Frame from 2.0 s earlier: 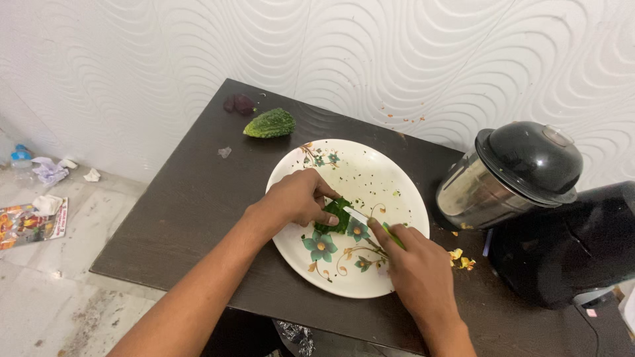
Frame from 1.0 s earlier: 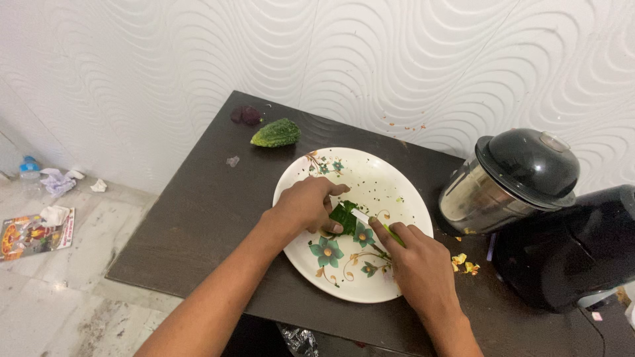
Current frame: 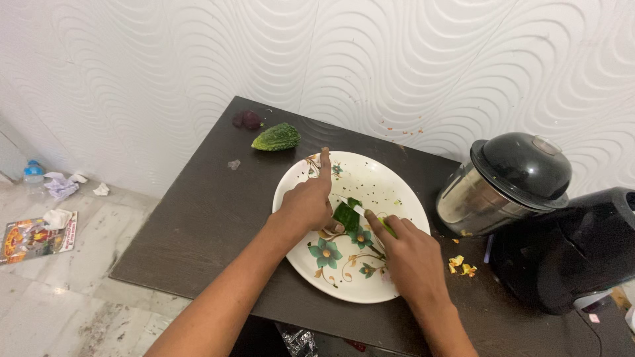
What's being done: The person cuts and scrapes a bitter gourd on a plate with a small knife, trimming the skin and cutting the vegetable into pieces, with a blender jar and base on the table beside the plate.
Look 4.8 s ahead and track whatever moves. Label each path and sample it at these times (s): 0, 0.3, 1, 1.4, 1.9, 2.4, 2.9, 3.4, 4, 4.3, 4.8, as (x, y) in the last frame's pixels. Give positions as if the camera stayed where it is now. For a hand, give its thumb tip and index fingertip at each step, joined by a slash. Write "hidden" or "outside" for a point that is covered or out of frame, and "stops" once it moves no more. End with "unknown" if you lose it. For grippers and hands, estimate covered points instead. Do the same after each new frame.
small green-handled knife: (369, 216) (369, 211) (369, 212) (380, 195) (386, 210) (373, 205) (375, 213) (385, 210) (397, 216) (390, 220) (367, 232)
bitter gourd chunk: (345, 216) (342, 209) (350, 214) (353, 206) (350, 218) (359, 220) (354, 226) (351, 222) (349, 226) (352, 225) (358, 219)
left hand: (333, 230)/(318, 147) (334, 231)/(326, 147) (350, 223)/(331, 157) (347, 225)/(326, 154) (357, 224)/(345, 202) (353, 199)/(342, 201) (346, 202)/(341, 208) (341, 192)/(337, 210) (332, 184)/(330, 176) (345, 222)/(351, 194) (355, 233)/(346, 211)
right hand: (389, 239)/(368, 211) (386, 235)/(362, 203) (379, 233)/(369, 210) (386, 215)/(376, 192) (393, 222)/(392, 202) (375, 223)/(378, 202) (372, 224)/(377, 204) (383, 224)/(387, 208) (399, 234)/(400, 215) (398, 248)/(395, 222) (377, 272)/(371, 233)

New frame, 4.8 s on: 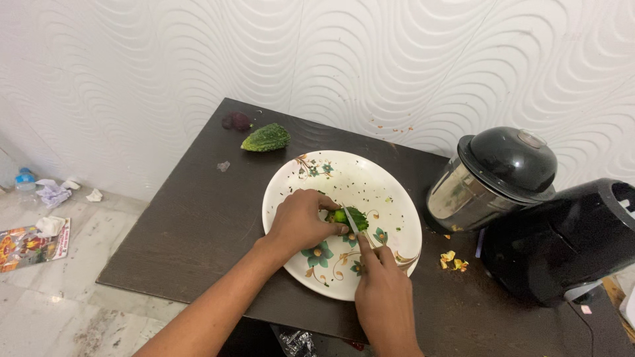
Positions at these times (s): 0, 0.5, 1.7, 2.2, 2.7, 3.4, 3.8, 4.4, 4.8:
small green-handled knife: (357, 232) (352, 232) (368, 220) (352, 229) (356, 224) (378, 230) (359, 230) stops
right hand: (369, 271)/(362, 232) (364, 277)/(358, 234) (375, 257)/(372, 220) (364, 273)/(357, 232) (366, 264)/(360, 224) (387, 266)/(381, 231) (372, 266)/(364, 229) (372, 270)/(365, 228) (369, 263)/(367, 227)

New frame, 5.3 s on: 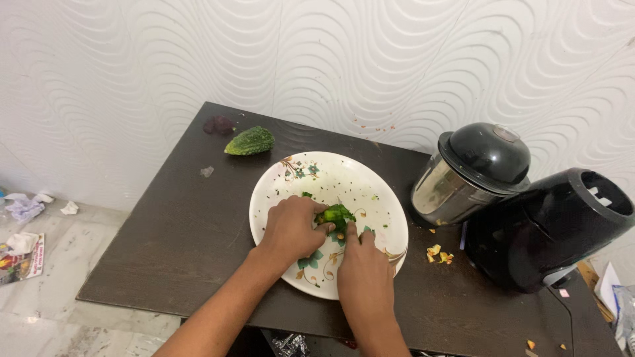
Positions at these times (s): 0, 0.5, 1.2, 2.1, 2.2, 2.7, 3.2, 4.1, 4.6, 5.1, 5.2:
small green-handled knife: (349, 224) (372, 219) (337, 231) (345, 237) (345, 230) (344, 227) (350, 230) (355, 232) (379, 228) (358, 223) (365, 219)
left hand: (330, 229)/(323, 213) (329, 230)/(324, 211) (326, 225)/(325, 211) (332, 227)/(324, 208) (329, 227)/(322, 211) (330, 227)/(321, 210) (329, 226)/(322, 208) (328, 227)/(321, 211) (331, 226)/(322, 211) (336, 234)/(317, 225) (336, 233)/(317, 223)
right hand: (356, 256)/(357, 224) (382, 253)/(376, 220) (347, 276)/(346, 231) (352, 278)/(351, 236) (349, 270)/(351, 228) (350, 262)/(351, 225) (353, 265)/(353, 223) (361, 266)/(361, 228) (381, 261)/(384, 229) (373, 256)/(362, 221) (370, 257)/(369, 219)

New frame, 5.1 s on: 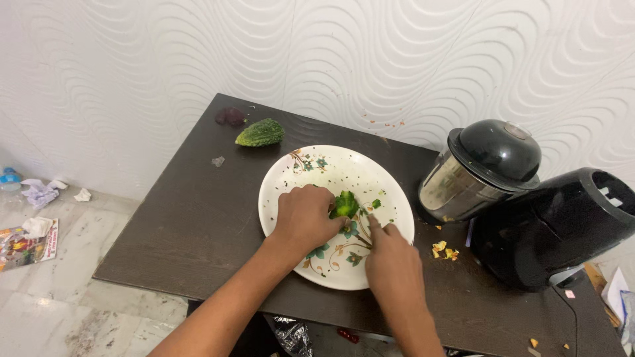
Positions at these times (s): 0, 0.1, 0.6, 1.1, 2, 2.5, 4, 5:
small green-handled knife: (369, 215) (376, 212) (388, 206) (366, 230) (357, 211) (353, 208) (345, 211) (346, 214)
bitter gourd chunk: (343, 205) (344, 205) (347, 206) (350, 206) (339, 190) (332, 197) (333, 203) (333, 205)
left hand: (347, 225)/(328, 215) (347, 224)/(328, 214) (348, 227)/(331, 206) (348, 221)/(342, 204) (340, 205)/(334, 197) (338, 203)/(332, 191) (337, 213)/(330, 203) (333, 213)/(329, 211)
right hand: (383, 248)/(373, 214) (380, 249)/(380, 211) (394, 230)/(391, 207) (373, 262)/(368, 228) (366, 249)/(362, 213) (365, 246)/(357, 210) (360, 252)/(352, 215) (358, 258)/(354, 214)

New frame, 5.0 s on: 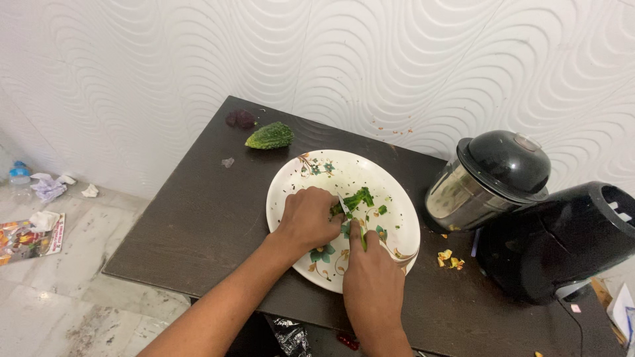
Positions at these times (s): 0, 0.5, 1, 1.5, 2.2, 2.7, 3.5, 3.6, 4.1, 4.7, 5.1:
small green-handled knife: (350, 218) (351, 219) (357, 218) (359, 212) (371, 214) (361, 210) (365, 209) (365, 209) (356, 211) stops
left hand: (338, 216)/(333, 214) (338, 213)/(334, 210) (342, 216)/(334, 211) (343, 216)/(334, 212) (339, 218)/(332, 214) (341, 218)/(332, 213) (347, 218)/(337, 200) (351, 215)/(340, 198) (346, 213)/(341, 204) (347, 215)/(340, 211) (347, 215)/(340, 211)
right hand: (362, 262)/(359, 218) (358, 259)/(357, 219) (367, 260)/(362, 218) (361, 249)/(361, 212) (383, 252)/(375, 215) (367, 241)/(366, 209) (378, 245)/(372, 209) (378, 247)/(372, 212) (363, 244)/(363, 211) (367, 251)/(365, 214) (366, 255)/(362, 214)

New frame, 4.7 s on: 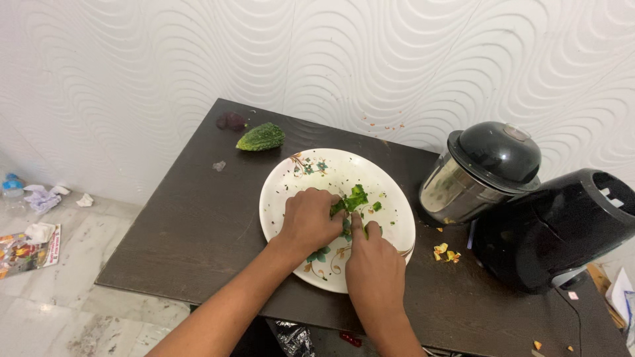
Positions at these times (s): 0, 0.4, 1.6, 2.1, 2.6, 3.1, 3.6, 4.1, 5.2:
small green-handled knife: (353, 212) (352, 215) (354, 207) (376, 213) (376, 203) (364, 213) (364, 216) (362, 219) (353, 220)
left hand: (343, 216)/(335, 212) (342, 216)/(335, 211) (345, 212)/(335, 200) stops
right hand: (364, 251)/(361, 214) (363, 255)/(357, 214) (363, 244)/(359, 205) (384, 246)/(379, 213) (388, 237)/(378, 203) (377, 226)/(372, 217) (374, 223)/(372, 220) (372, 229)/(366, 227) (361, 226)/(359, 223)

